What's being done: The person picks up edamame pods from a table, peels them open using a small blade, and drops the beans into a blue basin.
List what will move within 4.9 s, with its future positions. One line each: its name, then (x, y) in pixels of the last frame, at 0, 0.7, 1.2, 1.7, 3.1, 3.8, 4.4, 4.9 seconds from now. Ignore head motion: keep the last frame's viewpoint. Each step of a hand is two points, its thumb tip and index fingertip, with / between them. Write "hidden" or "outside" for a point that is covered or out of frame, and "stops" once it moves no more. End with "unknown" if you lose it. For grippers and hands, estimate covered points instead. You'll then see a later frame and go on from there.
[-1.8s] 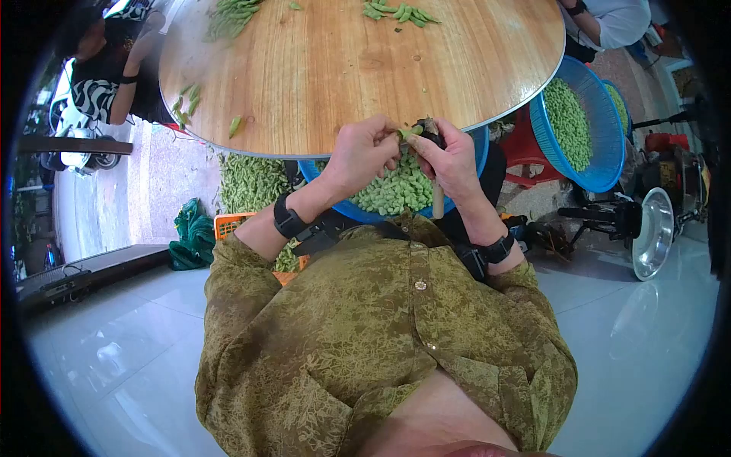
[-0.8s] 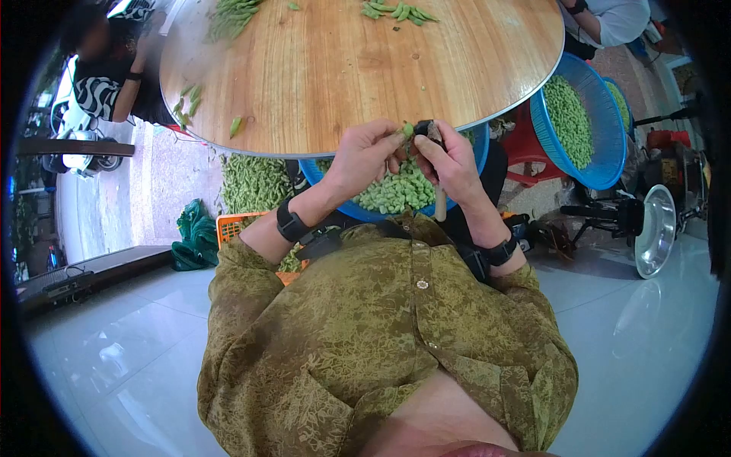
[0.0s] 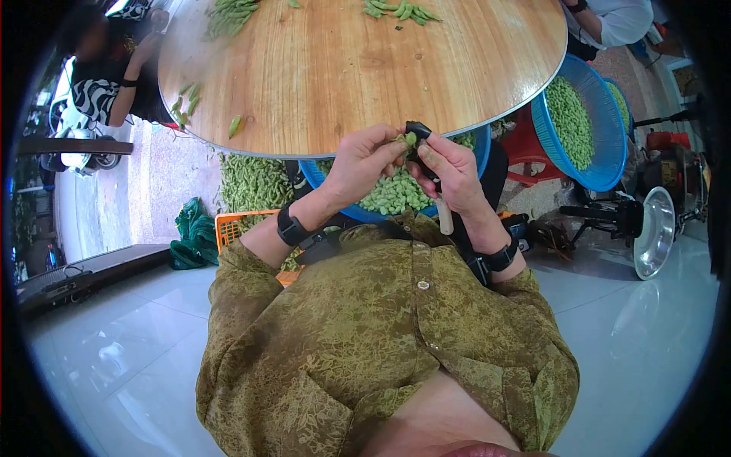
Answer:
small knife with black grip and cream handle: (435, 179) (437, 179) (435, 176) (432, 173) (441, 148) (425, 158) (426, 170) (425, 172)
green edamame pod: hidden hidden hidden hidden hidden (401, 104) (401, 121) (400, 113)
left hand: (401, 144)/(406, 144) (402, 144)/(408, 141) (400, 141)/(406, 137) (404, 142)/(407, 148) (401, 30)/(393, 28) (392, 112)/(399, 121) (385, 124)/(391, 133) (396, 123)/(394, 116)
right hand: (424, 149)/(405, 135) (429, 148)/(404, 133) (422, 151)/(406, 129) (415, 152)/(410, 134) (437, 108)/(420, 99) (418, 115)/(396, 100) (417, 128)/(398, 131) (417, 122)/(397, 114)

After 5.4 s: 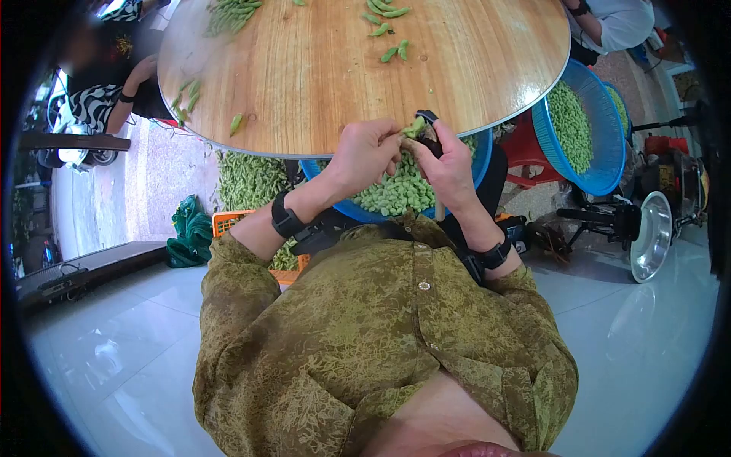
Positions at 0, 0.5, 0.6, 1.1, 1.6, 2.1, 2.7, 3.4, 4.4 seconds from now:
small knife with black grip and cream handle: (436, 165) (419, 154) (419, 152) (425, 165) (452, 156) (439, 171) (441, 173) (443, 168) (438, 187)
green edamame pod: (412, 129) (406, 155) (400, 166) hidden hidden hidden hidden hidden hidden
green edamame pod: (403, 49) (403, 49) (403, 49) (403, 49) (426, 71) (423, 121) (424, 131) (430, 157) (416, 144)
left hand: (400, 138)/(402, 147) (394, 165)/(401, 164) (383, 175)/(387, 175) (411, 67)/(395, 61) (421, 74)/(420, 74) (414, 121)/(418, 127) (413, 128)/(421, 128) (421, 149)/(422, 142) (411, 150)/(410, 151)
right hand: (410, 142)/(415, 125) (409, 155)/(415, 139) (413, 157)/(417, 145) (417, 167)/(412, 157) (444, 131)/(434, 116) (439, 136)/(418, 117) (436, 145)/(418, 128) (431, 152)/(425, 139) (435, 154)/(408, 141)

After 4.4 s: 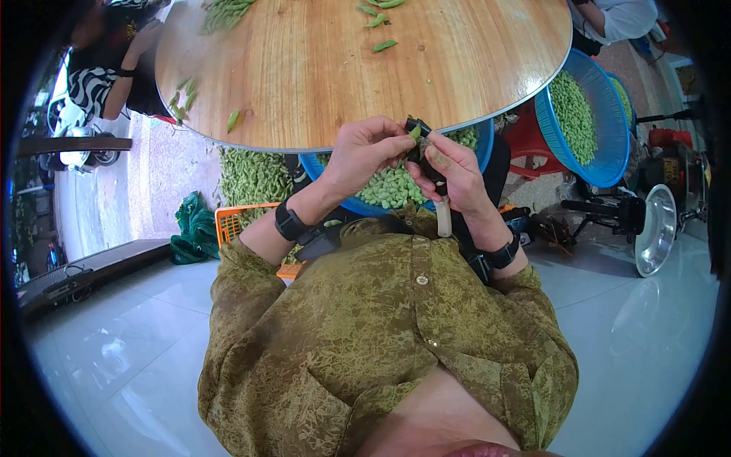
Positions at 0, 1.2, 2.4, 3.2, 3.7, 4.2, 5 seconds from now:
small knife with black grip and cream handle: (437, 178) (440, 159) (455, 148) (444, 154) (453, 156) (463, 154) (439, 142)
green edamame pod: (385, 46) (385, 46) (352, 64) (407, 105) (432, 110) (442, 110) (409, 135)
left hand: (408, 140)/(407, 142) (411, 141)/(408, 136) (342, 71)/(339, 67) (397, 112)/(392, 96) (419, 112)/(408, 99) (424, 110)/(413, 88) (398, 137)/(401, 130)
right hand: (433, 145)/(405, 131) (420, 149)/(421, 135) (441, 129)/(432, 117) (434, 120)/(411, 106) (443, 126)/(415, 108) (449, 124)/(428, 117) (419, 138)/(415, 129)

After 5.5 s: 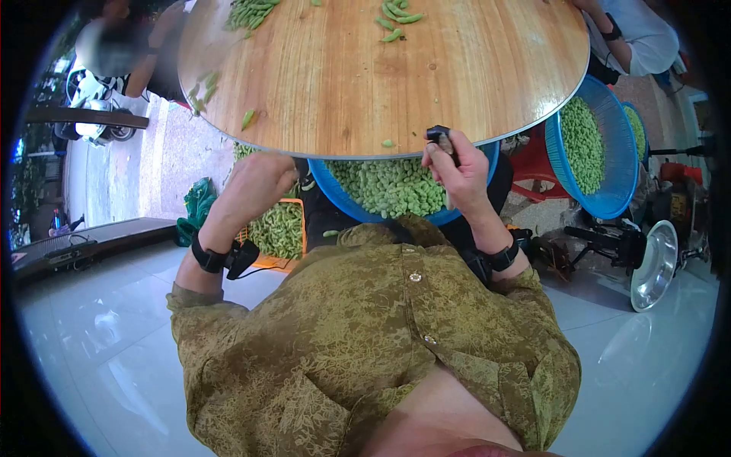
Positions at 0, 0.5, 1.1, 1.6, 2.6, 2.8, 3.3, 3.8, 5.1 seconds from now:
small knife with black grip and cream handle: (448, 158) (452, 174) (416, 152) (427, 172) (427, 174) (429, 179) (434, 183) (429, 184) (381, 175)
green edamame pod: (393, 35) (397, 34) (405, 69) (413, 117) (413, 125) (411, 132) (414, 126) (412, 122) hidden
left hand: (287, 173)/(283, 172) (393, 41)/(391, 35) (391, 75)/(396, 73) (399, 125)/(403, 123) (397, 126)/(402, 124) (396, 132)/(398, 134) (402, 133)/(403, 133) (397, 121)/(397, 135) (360, 188)/(363, 184)
right hand: (429, 149)/(427, 138) (389, 155)/(390, 147) (403, 159)/(406, 141) (425, 131)/(405, 118) (421, 136)/(404, 124) (424, 138)/(403, 132) (428, 132)/(408, 124) (426, 134)/(406, 121) (381, 180)/(376, 165)

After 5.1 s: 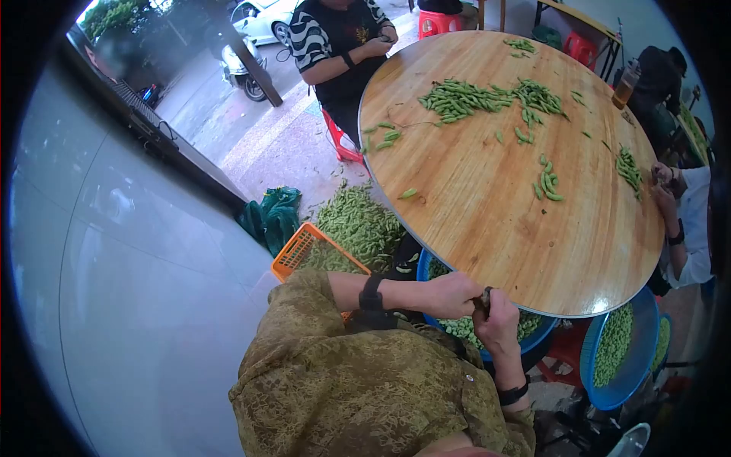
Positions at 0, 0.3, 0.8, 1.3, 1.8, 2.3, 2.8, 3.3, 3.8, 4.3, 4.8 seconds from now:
small knife with black grip and cream handle: (485, 304) (508, 307) (540, 287) (537, 304) (523, 323) (525, 332) (520, 331) (530, 316) (522, 315) (517, 319) (510, 314)
green edamame pod: hidden hidden hidden hidden (537, 278) (536, 286) (533, 284) (525, 295) (506, 310) (501, 312) hidden
left hand: (470, 305)/(472, 303) (411, 275)/(415, 272) (547, 183)/(548, 183) (548, 215)/(550, 206) (528, 281)/(526, 282) (528, 278)/(527, 284) (525, 283)/(520, 287) (519, 293)/(511, 303) (500, 307)/(503, 310) (495, 318)/(503, 309) (507, 235)/(510, 229)
right hand: (482, 307)/(488, 295) (501, 309)/(507, 299) (533, 283)/(534, 275) (546, 279)/(538, 269) (539, 297)/(532, 276) (543, 300)/(533, 284) (539, 298)/(530, 287) (520, 303)/(534, 293) (517, 313)/(525, 307) (512, 318)/(521, 315) (501, 313)/(508, 311)

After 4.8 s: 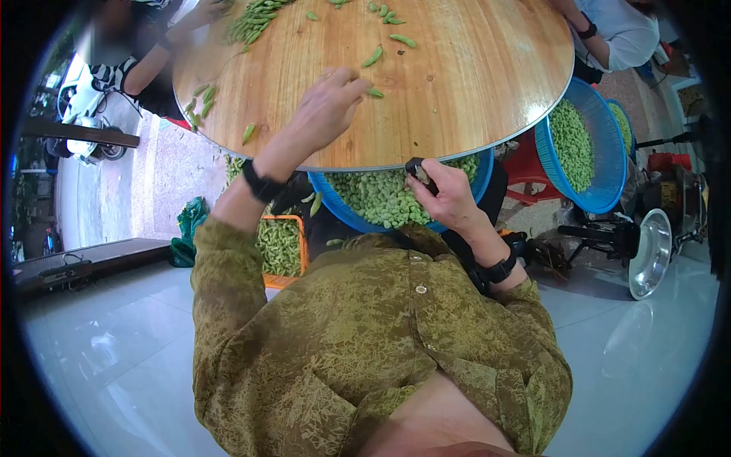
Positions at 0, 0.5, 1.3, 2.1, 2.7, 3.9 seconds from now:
small knife with black grip and cream handle: (424, 178) (440, 175) (439, 175) (442, 183) (446, 194) (459, 208)
green edamame pod: (372, 91) (419, 132) (424, 141) (416, 158) (419, 173) (415, 191)
left hand: (361, 99)/(361, 91) (409, 142)/(409, 137) (412, 147)/(415, 142) (404, 152)/(407, 145) (413, 181)/(413, 180) (420, 199)/(421, 196)
right hand: (412, 182)/(418, 176) (424, 141)/(423, 140) (428, 147)/(427, 145) (424, 160)/(426, 158) (425, 177)/(427, 174) (435, 199)/(443, 199)

